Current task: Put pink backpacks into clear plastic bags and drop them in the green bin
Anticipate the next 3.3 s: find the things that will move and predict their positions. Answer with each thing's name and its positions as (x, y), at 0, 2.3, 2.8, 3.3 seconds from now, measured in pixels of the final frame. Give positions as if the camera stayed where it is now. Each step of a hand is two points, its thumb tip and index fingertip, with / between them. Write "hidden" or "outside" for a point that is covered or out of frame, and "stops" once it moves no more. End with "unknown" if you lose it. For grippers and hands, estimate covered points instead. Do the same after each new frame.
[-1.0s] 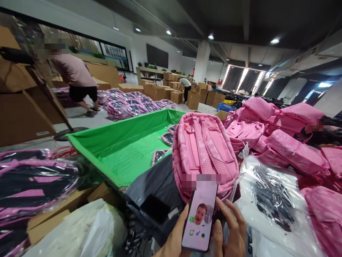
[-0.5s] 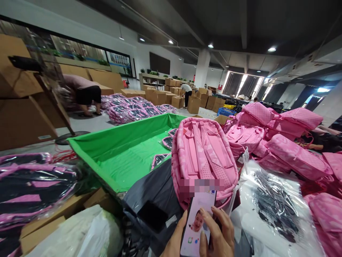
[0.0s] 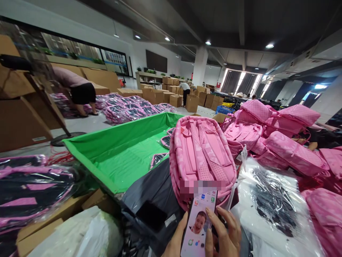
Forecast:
black smartphone with lit screen: (199, 223) (189, 206) (194, 211) (191, 204)
left hand: (188, 237)/(192, 212) (179, 194)/(204, 205) (185, 198)/(206, 214) (181, 193)/(204, 201)

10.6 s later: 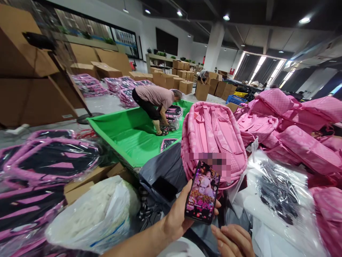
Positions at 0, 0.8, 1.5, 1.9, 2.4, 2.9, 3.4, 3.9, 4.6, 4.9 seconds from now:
black smartphone with lit screen: (203, 192) (203, 185) (205, 191) (205, 189) (210, 201) (212, 212) (214, 217) (214, 219) (215, 216) (215, 216)
left hand: (195, 180)/(216, 196) (196, 175)/(215, 189) (198, 179)/(216, 195) (196, 177)/(217, 194) (202, 188)/(220, 201) (205, 222)/(208, 201) (201, 203)/(220, 212) (200, 216)/(209, 206) (201, 213)/(210, 206) (207, 207)/(220, 208)
right hand: (222, 250)/(216, 244) (223, 242)/(215, 233) (221, 253)/(212, 238) (220, 245)/(212, 237) (226, 230)/(217, 226) (228, 227)/(221, 222) (230, 233)/(223, 228) (235, 232)/(226, 227) (226, 226)/(219, 218) (231, 233)/(223, 225)

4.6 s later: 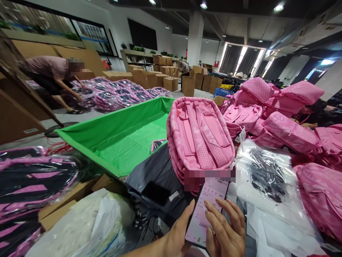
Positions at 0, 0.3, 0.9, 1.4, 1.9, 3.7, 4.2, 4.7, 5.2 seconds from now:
black smartphone with lit screen: (206, 213) (206, 214) (197, 199) (199, 198) (199, 204) (200, 204) (200, 205) (201, 206) (203, 209)
left hand: (190, 214)/(201, 203) (195, 208)/(211, 204) (185, 188)/(211, 202) (187, 186)/(212, 203) (187, 192)/(215, 208) (188, 190)/(216, 214) (188, 191)/(215, 216) (189, 192)/(217, 221) (185, 203)/(201, 199)
right hand: (214, 224)/(206, 218) (219, 231)/(210, 225) (221, 237)/(211, 230) (217, 233)/(211, 232) (217, 231)/(209, 228) (223, 231)/(218, 248) (221, 229)/(216, 247) (234, 206)/(231, 203) (214, 209)/(208, 191)

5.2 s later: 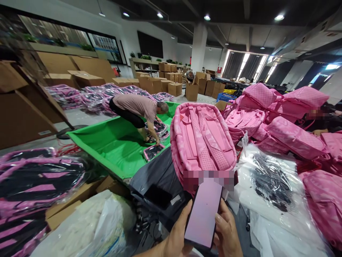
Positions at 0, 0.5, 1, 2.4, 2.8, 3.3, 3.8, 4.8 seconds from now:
black smartphone with lit screen: (204, 213) (201, 217) (195, 221) (189, 211) (189, 214) (190, 217) stops
left hand: (187, 206)/(202, 204) (188, 206)/(206, 204) (178, 217)/(207, 221) (174, 208)/(192, 204) (174, 209)/(191, 211) (176, 213)/(196, 215) stops
right hand: (214, 212)/(209, 195) (207, 218)/(205, 199) (201, 215)/(198, 198) (192, 212)/(192, 193) (199, 203)/(193, 196) (200, 208)/(192, 199) stops

